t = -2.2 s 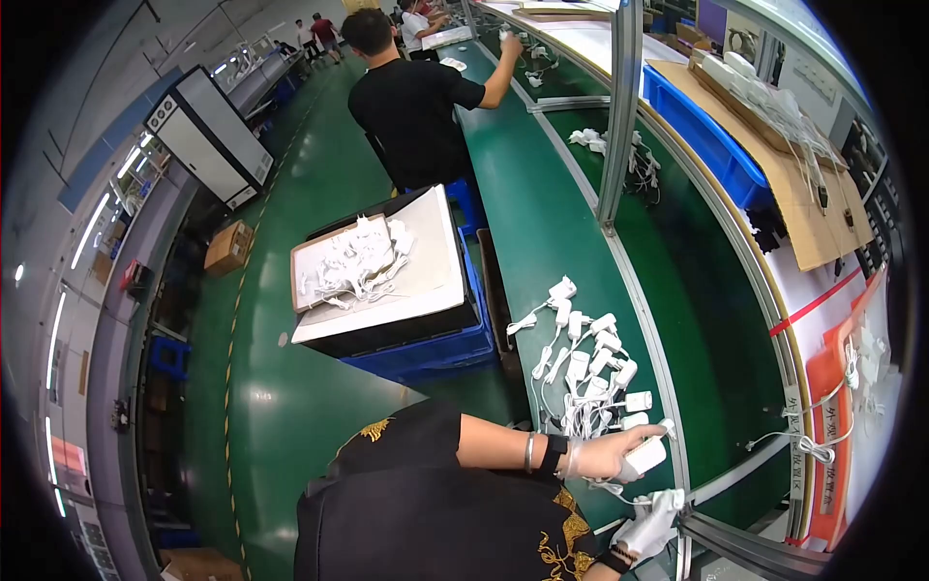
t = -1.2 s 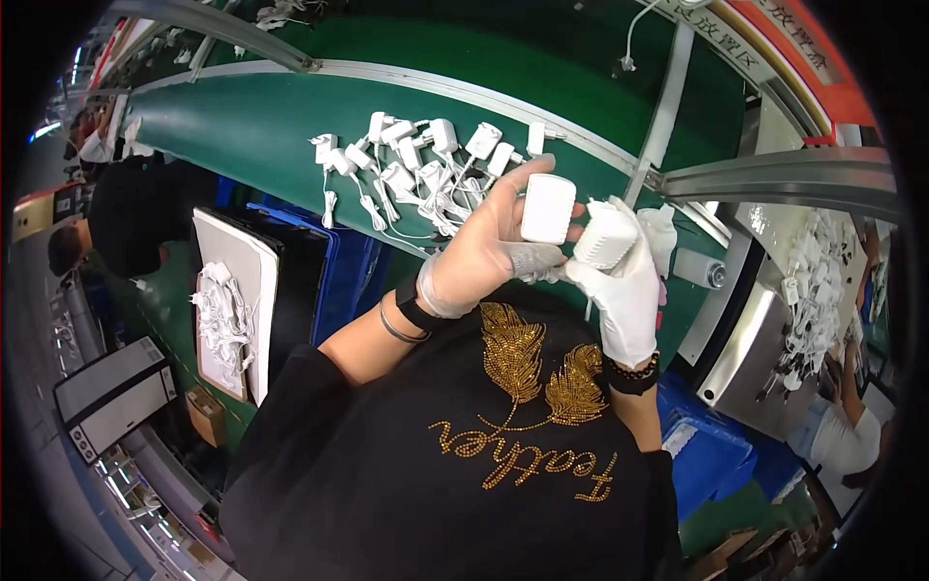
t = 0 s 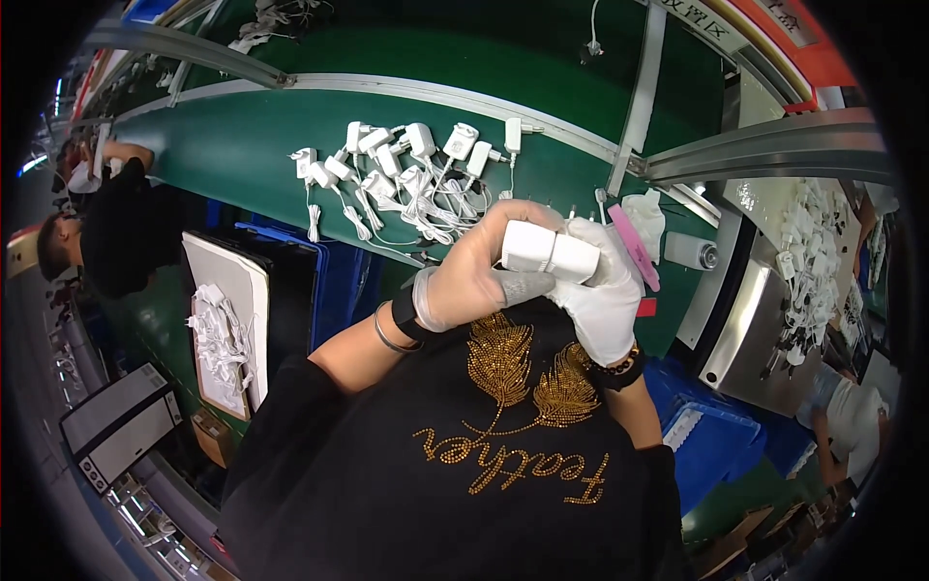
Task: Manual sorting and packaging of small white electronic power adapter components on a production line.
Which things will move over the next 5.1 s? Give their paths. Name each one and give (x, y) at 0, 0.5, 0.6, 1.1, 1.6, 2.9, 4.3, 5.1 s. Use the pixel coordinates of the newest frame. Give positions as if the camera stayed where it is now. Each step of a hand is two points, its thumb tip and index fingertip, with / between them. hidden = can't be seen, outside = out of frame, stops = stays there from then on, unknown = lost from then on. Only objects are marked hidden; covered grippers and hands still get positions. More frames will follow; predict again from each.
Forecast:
white power adapter with cable: (528, 247) (509, 206) (508, 204) (511, 206) (505, 211) (511, 203) (597, 226) (709, 237)
white power adapter with cable: (575, 259) (553, 223) (552, 216) (554, 216) (545, 220) (554, 209) hidden (715, 305)
left hand: (548, 288)/(553, 216) (546, 221)/(536, 187) (544, 215)/(534, 186) (545, 209)/(536, 186) (533, 208)/(532, 189) (548, 209)/(535, 185) (586, 254)/(590, 201) (483, 164)/(470, 142)
right hand: (535, 288)/(568, 215) (541, 281)/(583, 205) (537, 283)/(564, 213) (672, 261)/(694, 237) (695, 248)/(722, 249) (546, 296)/(569, 238) (581, 251)/(605, 198) (728, 275)/(673, 209)

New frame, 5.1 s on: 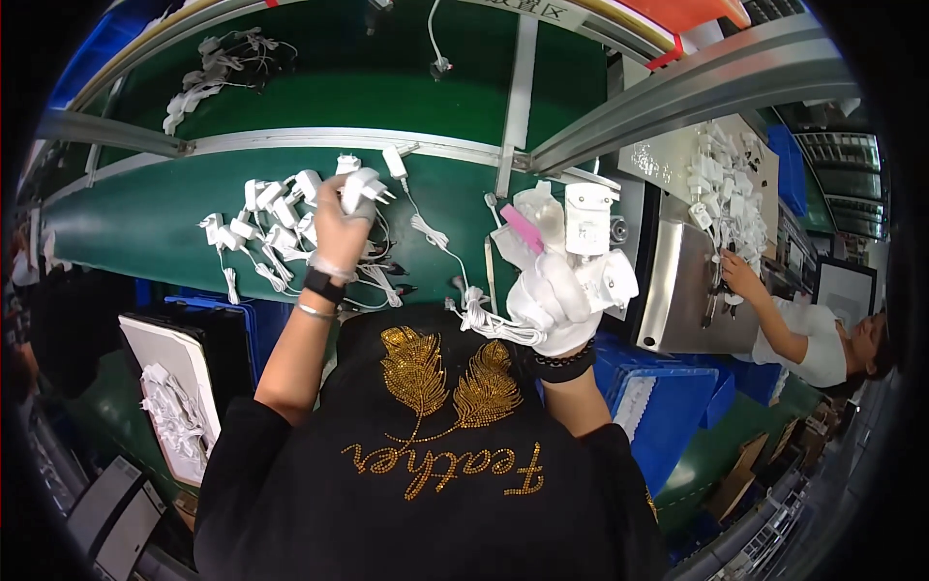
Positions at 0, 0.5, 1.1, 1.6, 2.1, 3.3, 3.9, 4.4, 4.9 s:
white power adapter with cable: (588, 218) (595, 221) (792, 242) hidden hidden hidden hidden hidden hidden
white power adapter with cable: (610, 280) (614, 282) (810, 251) hidden hidden hidden hidden hidden hidden
white power adapter with cable: (361, 190) (361, 191) (303, 196) (321, 215) (335, 226) (408, 259) (424, 256) (427, 265) (424, 268)
white power adapter with cable: hidden hidden (355, 219) (355, 219) hidden (472, 263) (459, 254) (452, 246) (445, 242)
left hand: (371, 198)/(356, 179) (358, 200)/(370, 181) (309, 205)/(315, 187) (338, 231)/(313, 190) (369, 249)/(334, 187) (431, 286)/(414, 230) (454, 284)/(431, 203) (448, 270)/(426, 203) (441, 268)/(422, 209)
right hand: (619, 248)/(543, 201) (620, 246)/(548, 198) (804, 245)/(795, 237) (419, 241)/(415, 202) (382, 230)/(383, 191) (441, 292)/(469, 232) (447, 289)/(481, 204) (448, 275)/(504, 183) (465, 243)/(471, 192)

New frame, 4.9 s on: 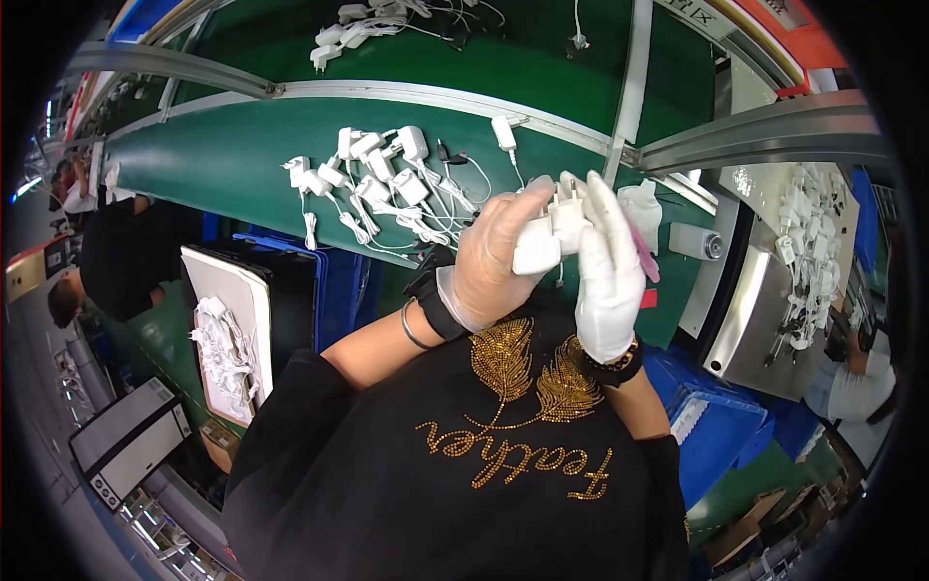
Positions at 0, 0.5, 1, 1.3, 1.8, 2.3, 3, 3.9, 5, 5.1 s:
white power adapter with cable: (536, 247) (535, 251) (537, 248) (537, 251) (541, 253) (536, 236) (638, 216) (687, 226) (712, 234) (727, 244)
white power adapter with cable: (570, 225) (573, 245) (574, 236) (576, 238) (577, 238) (579, 234) (682, 208) (705, 274) (711, 286) (722, 297)
white power adapter with cable: (504, 132) (504, 132) (504, 132) (504, 132) (504, 132) (504, 132) (504, 130) (549, 157) stops
bunch of white power adapters: (363, 26) (363, 26) (363, 26) (363, 26) (363, 26) (363, 26) (363, 26) (363, 26) (498, 45) (521, 52)
left hand: (549, 250)/(547, 186) (562, 272)/(557, 209) (559, 259)/(560, 204) (555, 259)/(563, 208) (557, 260)/(566, 214) (561, 267)/(556, 207) (526, 150)/(504, 107) (517, 85)/(527, 46) (464, 81)/(487, 68) (451, 89)/(475, 77)
right hand: (583, 230)/(594, 178) (572, 247)/(580, 198) (564, 244)/(589, 187) (562, 246)/(585, 185) (561, 248)/(584, 190) (565, 246)/(584, 200) (693, 225)/(645, 182) (690, 248)/(652, 209) (719, 262)/(690, 232) (734, 270)/(705, 229)

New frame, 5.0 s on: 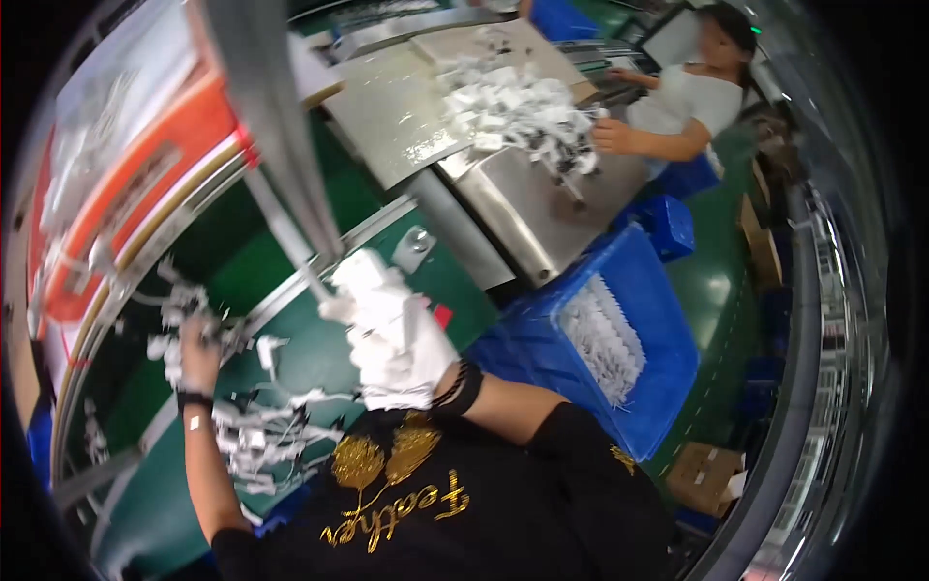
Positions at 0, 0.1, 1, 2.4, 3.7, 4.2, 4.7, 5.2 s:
white power adapter with cable: (363, 279) (378, 268) (605, 84) hidden hidden hidden hidden hidden
white power adapter with cable: (385, 320) (397, 313) (635, 82) hidden hidden hidden hidden hidden
white power adapter with cable: (267, 350) (267, 350) (267, 350) (301, 358) (327, 358) (332, 354) (366, 336) (340, 340)
bunch of white power adapters: (181, 327) (192, 318) (236, 350) hidden hidden hidden hidden hidden
white power adapter with cable: hidden hidden hidden (264, 410) (296, 406) (316, 330) (342, 304) (313, 317)
white power adapter with cable: hidden hidden hidden hidden hidden hidden (225, 356) (332, 376)
left hand: (209, 339)/(209, 317) (207, 355)/(207, 335) (334, 434)/(335, 404) (296, 420)/(249, 375) (326, 416)/(284, 382) (353, 389)/(301, 343) (238, 335)/(218, 326) (331, 387)/(322, 367)
right hand: (397, 277)/(343, 307) (413, 264)/(345, 293) (619, 87)/(613, 86) (311, 393)/(282, 320) (329, 393)/(310, 320) (336, 390)/(325, 321) (354, 311)/(311, 329) (337, 318)/(289, 334)

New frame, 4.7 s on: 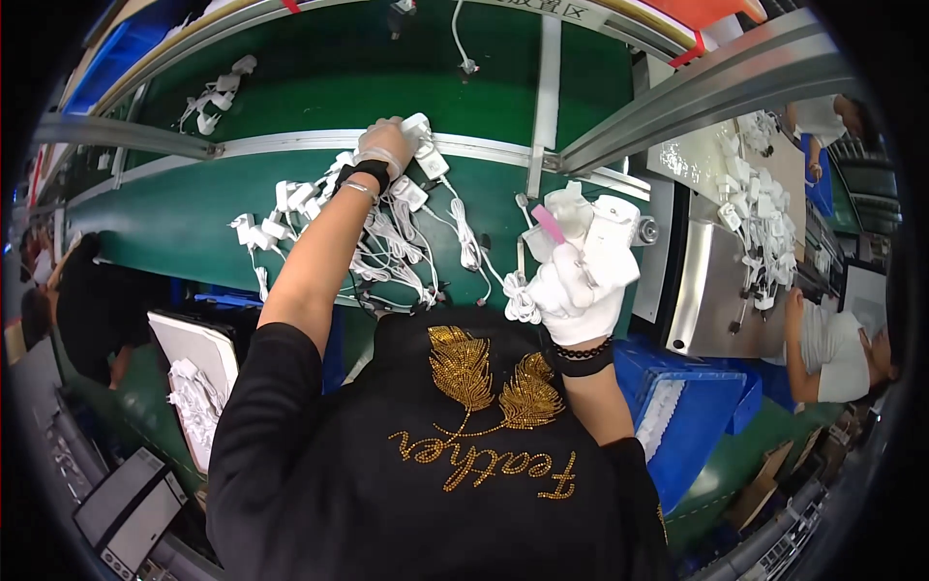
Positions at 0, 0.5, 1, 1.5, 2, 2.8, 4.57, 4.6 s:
white power adapter with cable: (613, 267) (612, 254) (642, 262) (803, 240) hidden hidden hidden hidden
white power adapter with cable: (613, 222) (594, 209) (628, 218) (787, 236) hidden hidden hidden hidden
white power adapter with cable: (380, 145) (472, 249) (296, 177) (374, 208) (411, 221) (422, 223) (572, 208) (577, 210)
white power adapter with cable: (409, 193) (409, 193) (409, 193) (409, 193) (409, 193) (470, 216) (563, 263) (576, 266)
left hand: (412, 140)/(398, 117) (462, 257)/(469, 234) (312, 204)/(350, 127) (388, 224)/(383, 178) (427, 254)/(398, 188) (440, 255)/(419, 192) (416, 190)/(403, 151) (417, 188)/(405, 150)
right hand: (611, 237)/(566, 212) (606, 230)/(560, 197) (643, 238)/(603, 208) (805, 233)/(792, 227) (522, 208)/(524, 169) (470, 239)/(507, 173) (598, 223)/(517, 206) (600, 224)/(517, 208)

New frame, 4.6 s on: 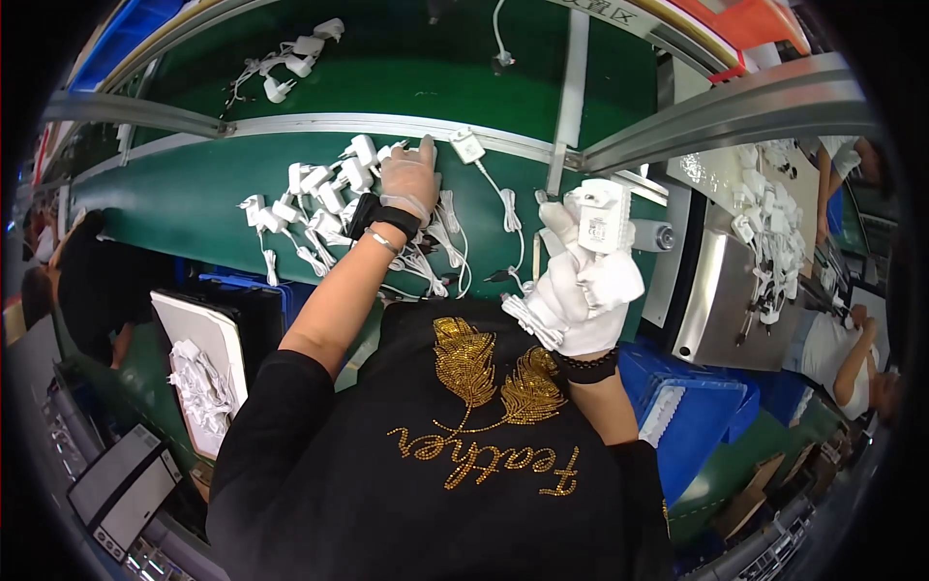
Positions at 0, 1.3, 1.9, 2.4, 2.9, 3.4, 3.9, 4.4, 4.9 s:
white power adapter with cable: (604, 215) (764, 267) (865, 385) (806, 281) hidden hidden hidden hidden hidden
white power adapter with cable: (613, 279) (784, 290) (863, 420) (817, 287) hidden hidden hidden hidden hidden
white power adapter with cable: (411, 154) (445, 204) (544, 237) (505, 216) (481, 218) (482, 226) (465, 228) (489, 244) (506, 257)
white power adapter with cable: (466, 145) (545, 236) (544, 240) (543, 243) (538, 240) (600, 255) (544, 247) (549, 255) (554, 258)
left hand: (435, 178)/(425, 138) (453, 219)/(441, 181) (542, 252)/(556, 225) (513, 237)/(511, 193) (490, 247)/(473, 186) (500, 266)/(480, 183) (482, 259)/(469, 192) (509, 279)/(499, 206) (528, 295)/(517, 217)
right hand: (625, 230)/(545, 208) (773, 270)/(754, 226) (867, 338)/(862, 304) (812, 285)/(812, 292) (552, 258)/(549, 217) (579, 275)/(629, 199) (540, 282)/(558, 200) (534, 272)/(543, 222) (577, 231)/(543, 228)

